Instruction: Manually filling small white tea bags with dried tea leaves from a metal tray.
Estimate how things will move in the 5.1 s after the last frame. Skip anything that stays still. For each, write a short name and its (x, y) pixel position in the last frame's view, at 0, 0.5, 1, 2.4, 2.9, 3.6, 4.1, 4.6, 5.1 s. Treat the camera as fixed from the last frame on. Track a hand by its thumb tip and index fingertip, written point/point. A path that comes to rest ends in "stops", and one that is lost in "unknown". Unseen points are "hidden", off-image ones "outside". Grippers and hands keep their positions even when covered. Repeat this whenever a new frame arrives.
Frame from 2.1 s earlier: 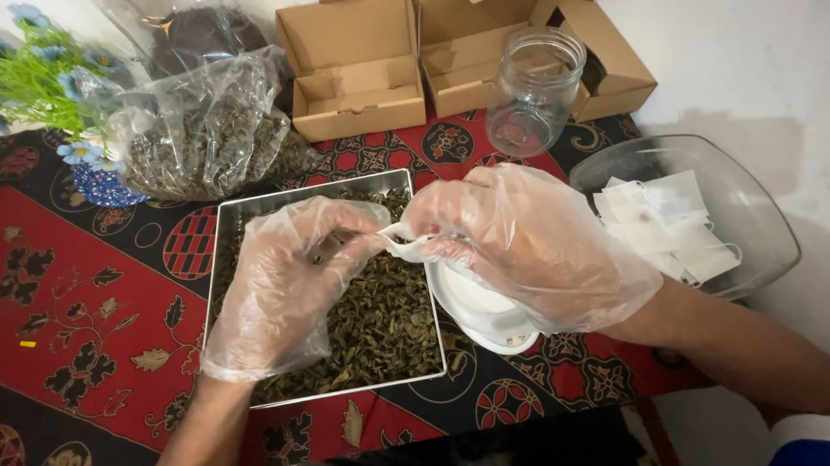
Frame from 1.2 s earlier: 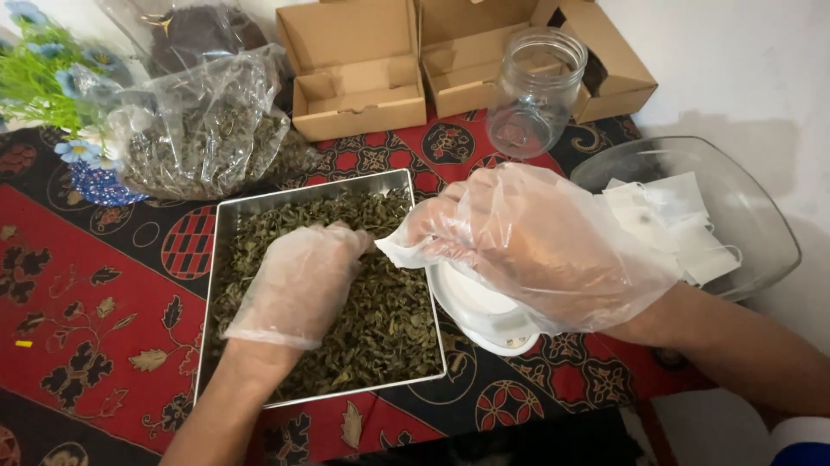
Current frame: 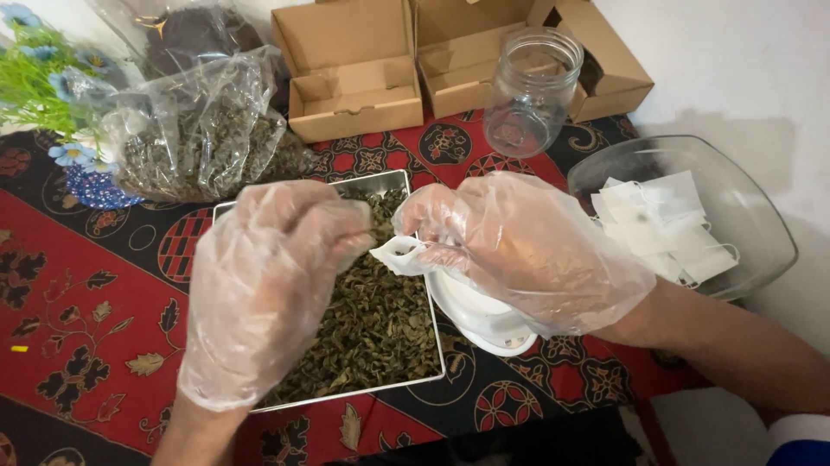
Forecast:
white drawstring tea bag: (399, 256) (411, 254) (400, 248) (405, 248) (409, 244) (398, 252) (381, 228) (385, 230) (388, 232)
pinch of dried tea leaves: (380, 233) (402, 243) (396, 242) hidden hidden hidden hidden hidden hidden
left hand: (362, 229)/(352, 215) (367, 237)/(383, 220) (377, 258)/(372, 217) (391, 249)/(398, 241) (404, 263)/(408, 230) (422, 267)/(441, 251) (385, 252)/(401, 215) (396, 249)/(410, 221) (396, 249)/(412, 220)
right hand: (420, 254)/(411, 242) (413, 252)/(401, 240) (424, 237)/(413, 219) (440, 235)/(446, 241) (431, 230)/(430, 235) (415, 240)/(413, 248) (510, 322)/(517, 299) (543, 422)/(530, 346) (535, 426)/(527, 336)

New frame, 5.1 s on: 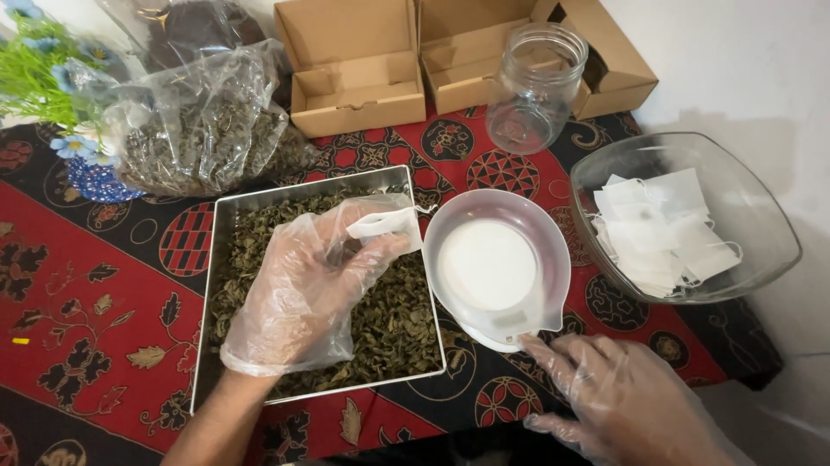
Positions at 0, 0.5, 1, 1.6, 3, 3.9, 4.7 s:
white drawstring tea bag: (388, 228) (390, 227) (388, 224) (387, 230) (408, 242) (493, 254) (493, 258)
left hand: (396, 245)/(413, 216) (404, 246)/(417, 217) (396, 242)/(413, 212) (404, 248)/(419, 216) (421, 257)/(435, 226) (382, 236)/(399, 233) (385, 234)/(399, 236)
right hand: (533, 424)/(527, 335) (524, 423)/(525, 334) (600, 381)/(573, 369) (413, 216)/(396, 175) (484, 213)/(489, 199) (509, 231)/(471, 216) (502, 231)/(478, 219)

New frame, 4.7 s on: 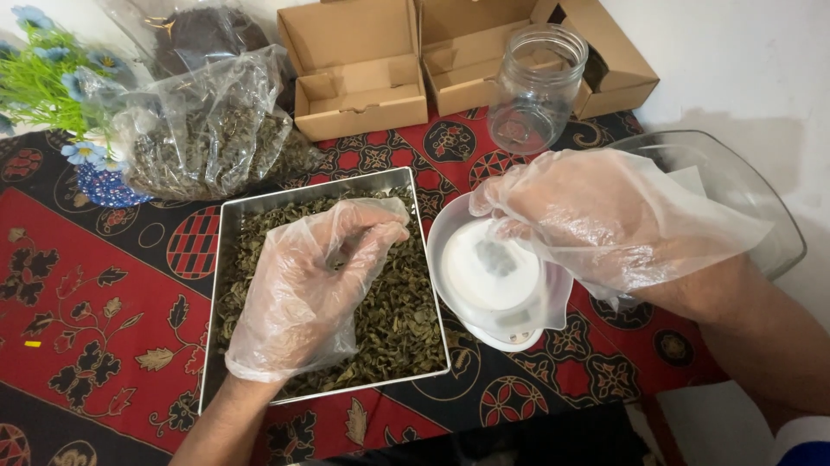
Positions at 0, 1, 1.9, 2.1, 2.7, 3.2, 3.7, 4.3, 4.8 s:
white drawstring tea bag: (497, 255) (498, 255) (497, 256) (500, 260) (476, 249) (411, 249) (406, 258) (405, 262) (397, 252)
left hand: (390, 233)/(403, 235) (390, 236)/(405, 231) (395, 236)/(407, 228) (397, 237)/(407, 227) (419, 258)/(422, 214) (430, 265)/(439, 244) (436, 265)/(447, 254) (429, 265)/(437, 254) (420, 264)/(422, 251)
right hand: (505, 229)/(481, 218) (498, 230)/(476, 223) (539, 242)/(466, 216) (555, 314)/(516, 190) (607, 227)/(516, 190) (432, 232)/(431, 225) (439, 241)/(423, 256) (439, 249)/(418, 249) (425, 249)/(417, 252)

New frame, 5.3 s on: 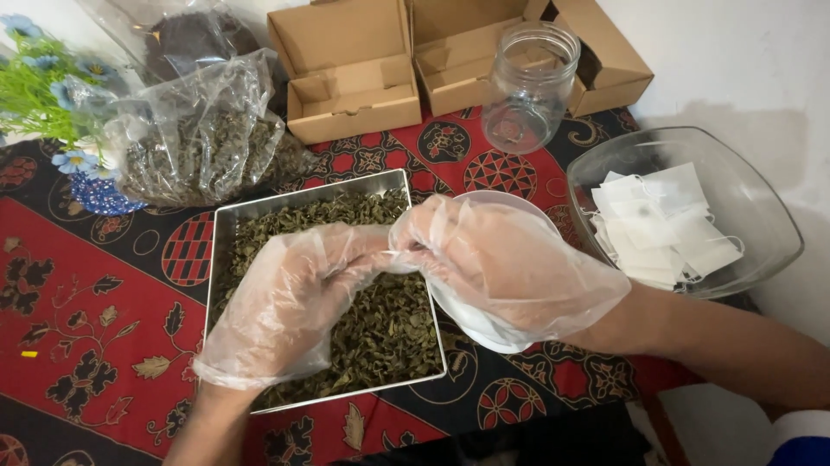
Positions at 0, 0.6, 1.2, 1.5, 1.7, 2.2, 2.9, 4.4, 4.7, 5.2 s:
white drawstring tea bag: (394, 256) (392, 239) (413, 253) (415, 253) (419, 241) (423, 242) (413, 214) hidden (426, 74) (436, 75)
left hand: (377, 264)/(401, 245) (378, 240)/(389, 229) (419, 259)/(410, 260) (417, 260)/(408, 259) (408, 252)/(407, 248) (402, 251)/(404, 251) (368, 213)/(375, 209) (422, 70)/(405, 88) (394, 95)/(388, 99) (353, 114)/(348, 118)
right hand: (433, 255)/(412, 255) (418, 228)/(412, 230) (482, 231)/(459, 224) (473, 238)/(469, 238) (468, 221)/(463, 219) (449, 241)/(438, 247) (449, 264)/(427, 227) (515, 148)/(517, 111) stops

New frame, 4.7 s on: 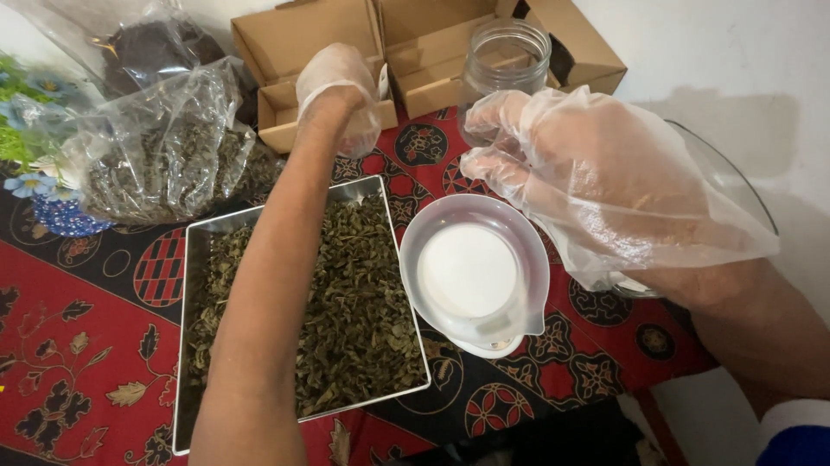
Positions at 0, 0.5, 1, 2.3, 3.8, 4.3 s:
white drawstring tea bag: (383, 83) (383, 87) (383, 87) (383, 87) (396, 93) (400, 92)
left hand: (361, 101)/(356, 105) (317, 123)/(313, 128) (315, 120)/(317, 137) (321, 135)/(320, 147) (388, 110)/(385, 110) (394, 101)/(395, 86)

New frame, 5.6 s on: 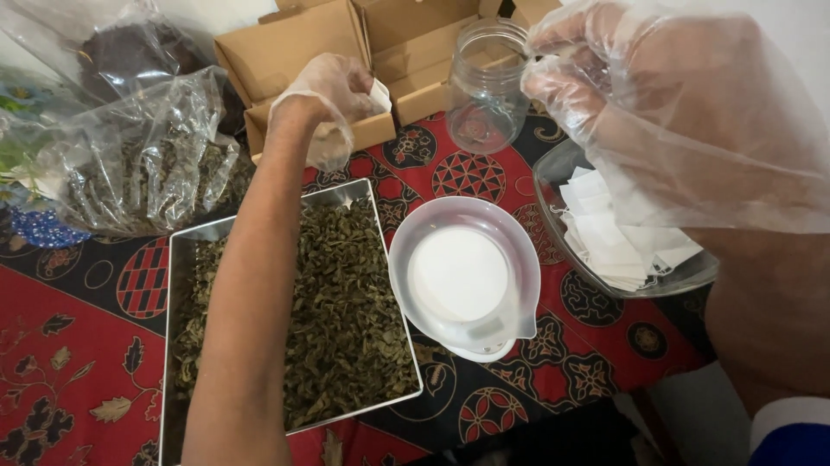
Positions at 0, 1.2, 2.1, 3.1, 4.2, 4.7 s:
white drawstring tea bag: hidden hidden hidden (616, 193) (361, 196) (369, 205)
left hand: (372, 105)/(371, 101) (353, 318)/(354, 267) (311, 330)/(322, 305) (316, 299)/(312, 271) (364, 237)/(324, 167) (336, 210)/(325, 206)
right hand: (540, 79)/(532, 64) (465, 148)/(468, 135) (576, 111)/(544, 100) (611, 228)/(600, 196) (395, 206)/(343, 155) (391, 219)/(360, 148)

